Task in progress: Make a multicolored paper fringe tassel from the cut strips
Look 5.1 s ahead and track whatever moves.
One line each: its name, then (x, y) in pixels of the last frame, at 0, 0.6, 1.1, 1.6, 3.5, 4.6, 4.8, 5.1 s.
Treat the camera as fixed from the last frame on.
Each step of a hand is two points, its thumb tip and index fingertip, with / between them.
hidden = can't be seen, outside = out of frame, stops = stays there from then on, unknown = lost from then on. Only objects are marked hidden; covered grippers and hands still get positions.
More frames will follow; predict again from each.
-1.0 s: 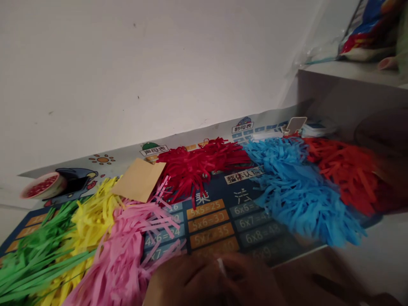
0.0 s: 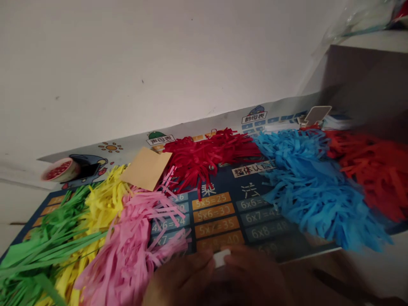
tan paper sheet: (147, 169) (147, 169) (139, 173) (181, 199) (174, 200) stops
small white paper strip: (221, 258) (201, 257) (207, 253) (213, 250) (253, 266) outside outside outside
left hand: (203, 292)/(213, 270) (174, 274)/(188, 262) unknown
right hand: (233, 272)/(222, 264) (204, 199)/(203, 192) (147, 164)/(144, 167) (177, 185)/(172, 186) (260, 270)/(268, 222) outside outside outside

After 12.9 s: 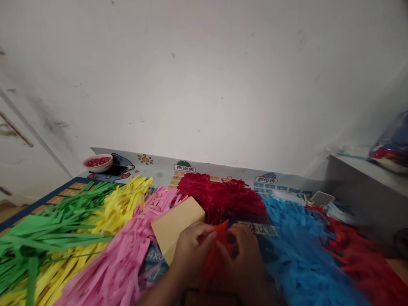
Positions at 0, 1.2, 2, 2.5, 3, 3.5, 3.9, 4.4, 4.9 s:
orange fringed paper sheet: (217, 249) (233, 241) (217, 258) (227, 272) (221, 277) (222, 279) (222, 279) (222, 278) (221, 273)
orange fringed paper sheet: hidden (328, 252) (372, 267) (372, 267) (372, 267) hidden hidden hidden hidden
left hand: (213, 234)/(216, 238) (218, 226)/(207, 232) (201, 286)/(212, 285) (220, 300)/outside outside (211, 265)/(208, 272) (210, 265)/(206, 274) (213, 292)/(212, 283) (208, 283)/(208, 280)
right hand: (221, 245)/(228, 240) outside/(392, 260) unknown

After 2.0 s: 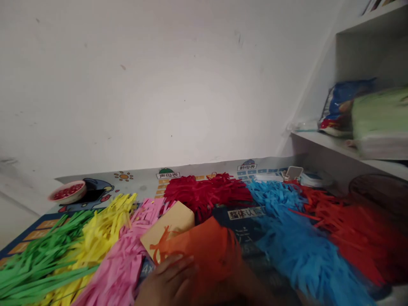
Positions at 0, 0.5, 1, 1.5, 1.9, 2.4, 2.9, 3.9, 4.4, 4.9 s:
orange fringed paper sheet: (203, 248) (219, 258) (214, 264) (216, 266) (217, 265) (216, 264) (215, 261) (217, 257) stops
left hand: (190, 278)/(201, 273) (216, 284)/(223, 288) outside/(222, 289) (205, 257)/(203, 264) (204, 257)/(202, 266) (210, 280)/(208, 273) (204, 274)/(204, 271) (205, 252)/(201, 259) (212, 265)/(208, 259) (203, 254)/(201, 257)

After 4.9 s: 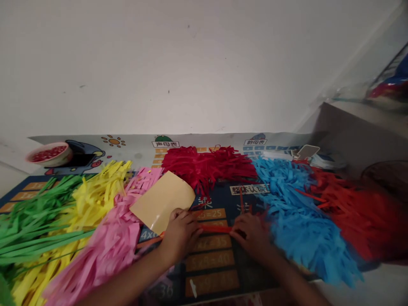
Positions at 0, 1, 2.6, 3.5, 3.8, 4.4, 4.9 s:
orange fringed paper sheet: (215, 229) (217, 225) (220, 276) (206, 250) (198, 266) (198, 275) (198, 269)
left hand: (203, 227)/(200, 229) (209, 230)/(207, 229) (212, 260)/(217, 259) (205, 235)/(207, 239) (208, 240)/(204, 247) (206, 243)/(209, 244) (201, 238)/(203, 243)
right hand: (232, 228)/(234, 231) (222, 224)/(223, 225) (218, 260)/(220, 266) (240, 185)/(236, 183) (238, 184)/(239, 184) (247, 195)/(242, 195) (256, 202)/(251, 198)

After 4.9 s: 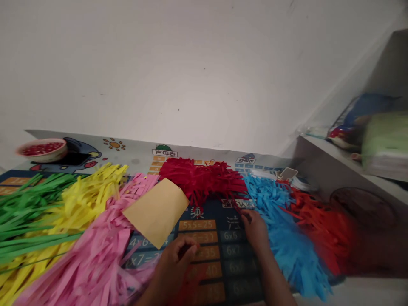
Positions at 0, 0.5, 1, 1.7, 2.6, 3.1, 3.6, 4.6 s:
orange fringed paper sheet: (191, 274) (189, 266) (191, 271) (191, 281) (204, 279) (206, 290) (206, 305) hidden
left hand: (196, 243)/(196, 248) (198, 245)/(196, 250) (198, 247)/(200, 249) (199, 258)/(201, 263) (205, 272)/(207, 278) (211, 287)/(212, 291) outside unknown
right hand: (245, 215)/(241, 211) (245, 211)/(240, 209) (218, 242)/(215, 240) (205, 259)/(205, 259) (211, 271)/(210, 280) (217, 282)/(214, 289) outside outside

